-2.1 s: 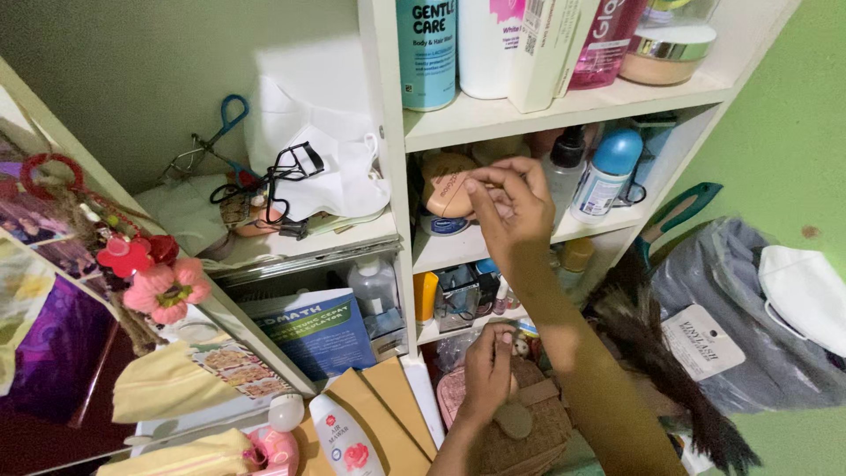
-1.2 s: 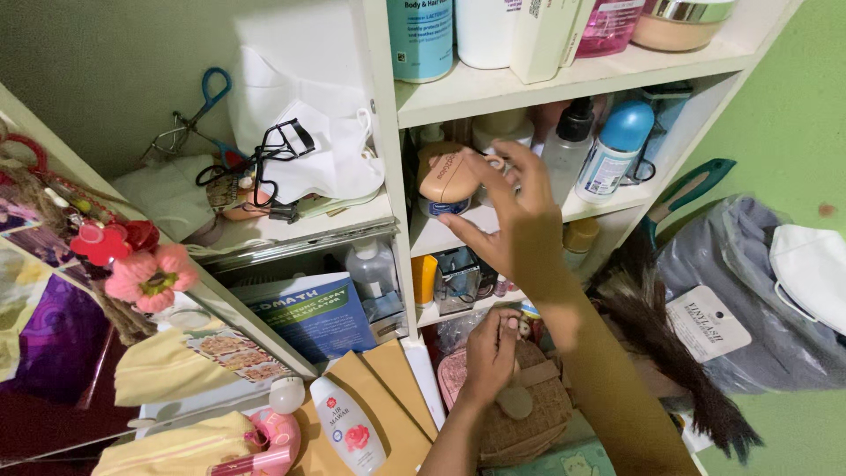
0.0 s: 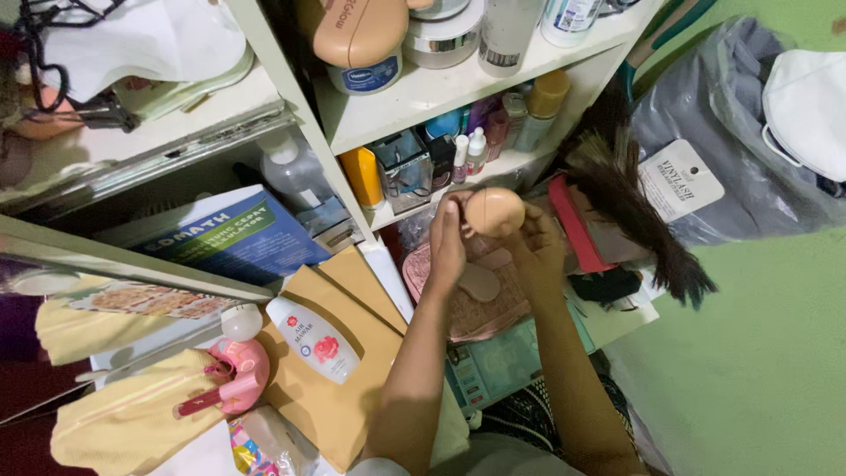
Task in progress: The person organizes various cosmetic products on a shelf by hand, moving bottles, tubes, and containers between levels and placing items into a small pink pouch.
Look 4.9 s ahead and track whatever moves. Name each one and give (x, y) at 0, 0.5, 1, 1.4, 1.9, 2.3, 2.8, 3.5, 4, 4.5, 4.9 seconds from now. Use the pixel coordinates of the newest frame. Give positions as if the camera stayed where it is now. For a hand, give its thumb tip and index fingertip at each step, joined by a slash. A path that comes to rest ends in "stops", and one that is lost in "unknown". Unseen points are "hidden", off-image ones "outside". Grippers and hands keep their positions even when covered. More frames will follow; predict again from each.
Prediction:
peach compact case (second look-alike): (494, 212) (443, 54) outside outside stops
red lip tint with pink cap: (218, 395) (218, 395) (218, 395) (218, 395) (218, 395) (218, 395) (295, 338) (406, 257) (440, 226) (518, 42) outside
left hand: (448, 202)/(471, 197) (428, 195)/(465, 188) (430, 192)/(468, 188) (453, 193)/(466, 180) (435, 229)/(445, 220) (297, 394)/(265, 368) (246, 377)/(228, 362) (433, 246)/(411, 221) (459, 238)/(436, 211) (456, 235)/(449, 212) (458, 228)/(457, 215)
right hand: (506, 227)/(512, 208) (460, 73)/(468, 55) (365, 36)/outside (407, 169)/(423, 95) (422, 362)/(418, 319) (356, 400)/(355, 344) (342, 377)/(319, 359) (437, 289)/(465, 261) (454, 250)/(458, 225) (502, 73)/(542, 24) (491, 52)/(527, 29)

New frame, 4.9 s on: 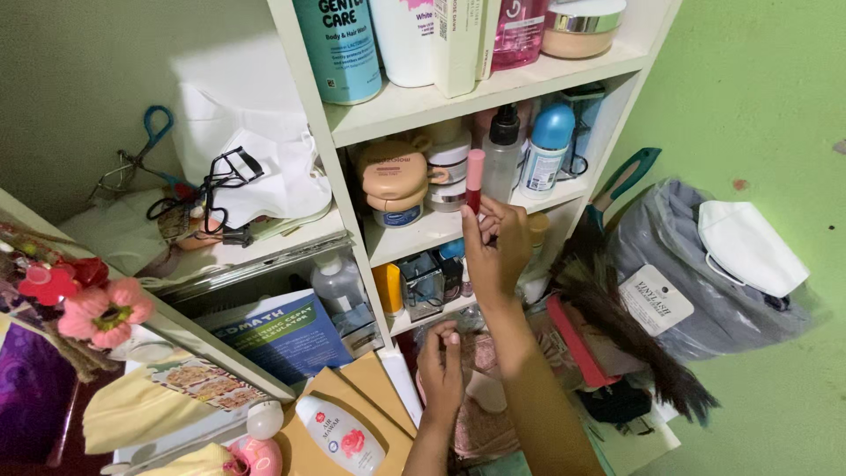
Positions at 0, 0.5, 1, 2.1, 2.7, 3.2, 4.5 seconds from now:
white rose water bottle: (340, 438) (340, 438) (340, 438) (418, 367) (475, 193) (481, 179) (364, 56)
left hand: (453, 334)/(453, 325) (451, 329)/(454, 324) (452, 346)/(448, 333) (457, 353)/(450, 338) (455, 338)/(457, 328) stops
right hand: (463, 209)/(482, 197) (469, 214)/(485, 205) (336, 417)/(333, 375) (417, 395)/(407, 365) (455, 231)/(482, 206) (465, 225)/(492, 202) (340, 132)/(379, 72)

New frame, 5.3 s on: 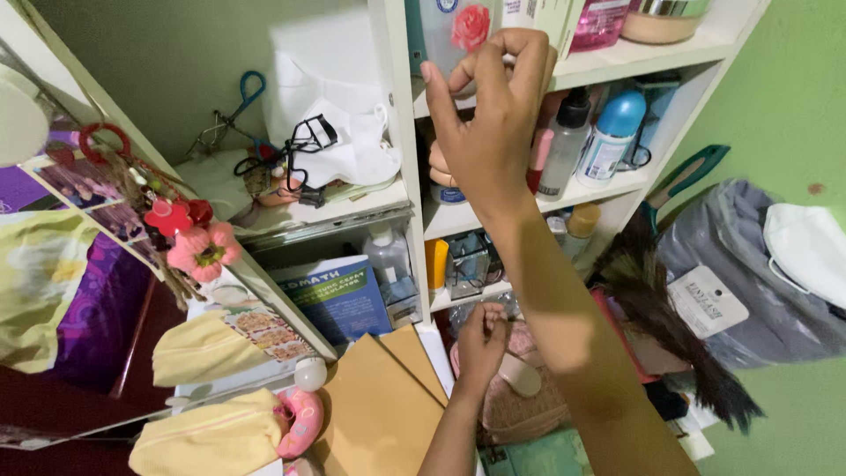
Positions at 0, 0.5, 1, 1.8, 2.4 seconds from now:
brown paper envelope: (374, 414) (374, 414) (374, 414) (414, 425) (414, 419)
left hand: (498, 321)/(499, 309) (495, 320)/(496, 311) (457, 421)/(435, 396) outside outside
right hand: (428, 69)/(462, 84) (513, 221)/(536, 230) (438, 415)/(445, 375) (458, 421)/(462, 397) (459, 415)/(465, 387)

